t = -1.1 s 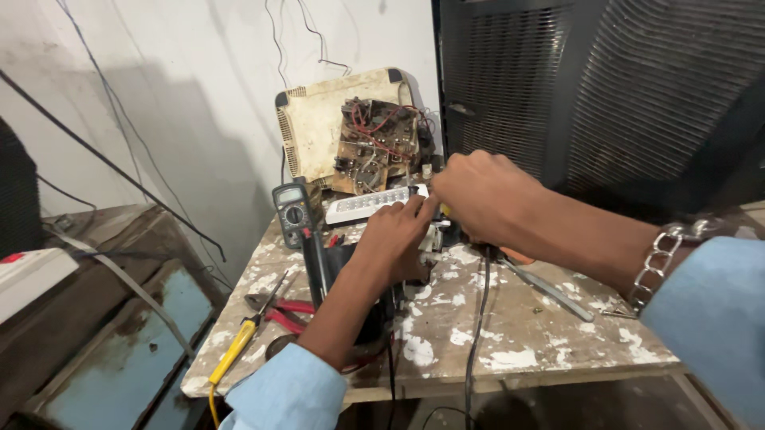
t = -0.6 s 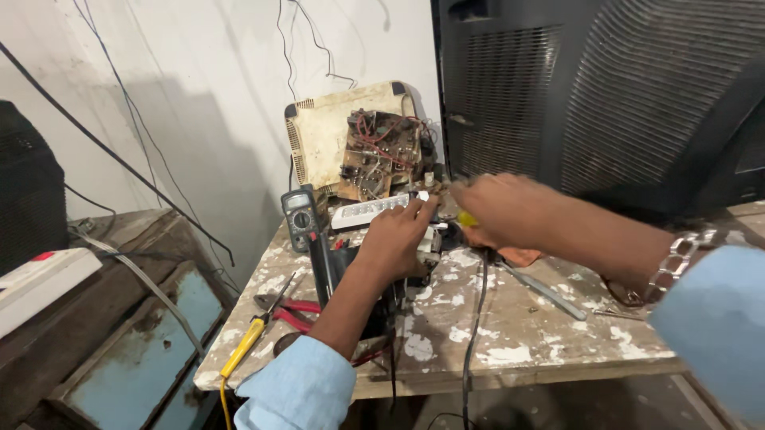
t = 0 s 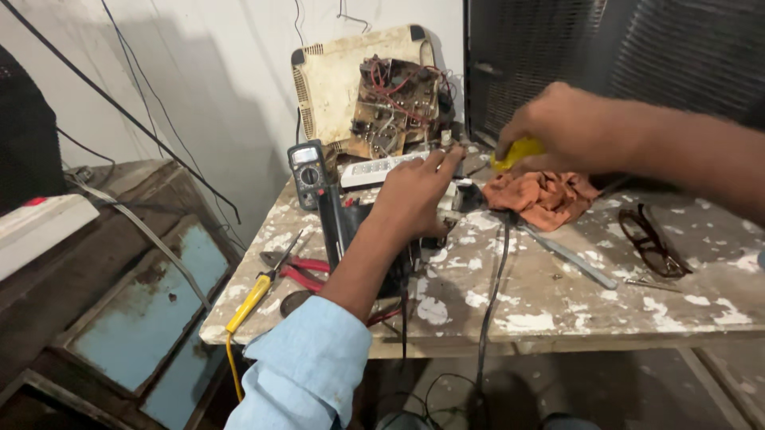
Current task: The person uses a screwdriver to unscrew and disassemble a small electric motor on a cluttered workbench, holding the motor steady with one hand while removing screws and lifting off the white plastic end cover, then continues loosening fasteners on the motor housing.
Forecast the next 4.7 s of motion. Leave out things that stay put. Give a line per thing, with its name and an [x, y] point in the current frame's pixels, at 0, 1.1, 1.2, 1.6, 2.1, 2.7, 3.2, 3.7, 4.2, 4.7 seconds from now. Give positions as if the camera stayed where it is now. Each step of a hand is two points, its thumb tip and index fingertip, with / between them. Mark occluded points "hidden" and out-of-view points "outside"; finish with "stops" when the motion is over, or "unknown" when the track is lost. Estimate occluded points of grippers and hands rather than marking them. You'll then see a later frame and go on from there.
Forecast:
yellow-handled screwdriver: [500, 161] [475, 149] [479, 167] [513, 170] [623, 218] [631, 278] [635, 281] [636, 278] [633, 251] [531, 206]
long thin metal screw: [653, 285] [653, 285] [653, 285] [653, 285] [653, 285] hidden hidden hidden [599, 266] [535, 230]
left hand: [447, 229]/[467, 137] [437, 236]/[458, 154] [439, 234]/[461, 152] [439, 236]/[459, 154] [495, 225]/[479, 152] [600, 305]/[591, 298] [613, 308]/[608, 295] [627, 300]/[616, 296] [602, 277]/[602, 264] [512, 220]/[522, 209]
right hand: [517, 175]/[499, 151] [476, 162]/[486, 151] [489, 154]/[498, 151] [519, 156]/[534, 156] [637, 251]/[640, 236] [668, 306]/[658, 286] [670, 308]/[653, 276] [661, 304]/[656, 287] [646, 282]/[648, 272] [539, 234]/[541, 214]

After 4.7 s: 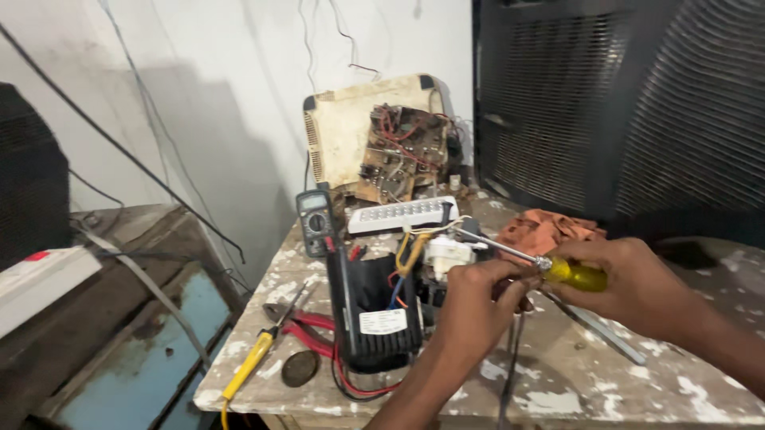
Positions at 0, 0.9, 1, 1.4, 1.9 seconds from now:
yellow-handled screwdriver: [541, 263] [442, 205] [448, 192] [454, 172] [437, 198]
long thin metal screw: [548, 298] [412, 221] [427, 215] hidden hidden
left hand: [523, 282]/[533, 271] [426, 222]/[429, 211] [430, 225]/[424, 198] [431, 260]/[426, 220] [420, 256]/[428, 223]
right hand: [551, 294]/[552, 272] [441, 232]/[450, 222] [444, 222]/[452, 218] [445, 201]/[457, 185] [448, 218]/[448, 195]

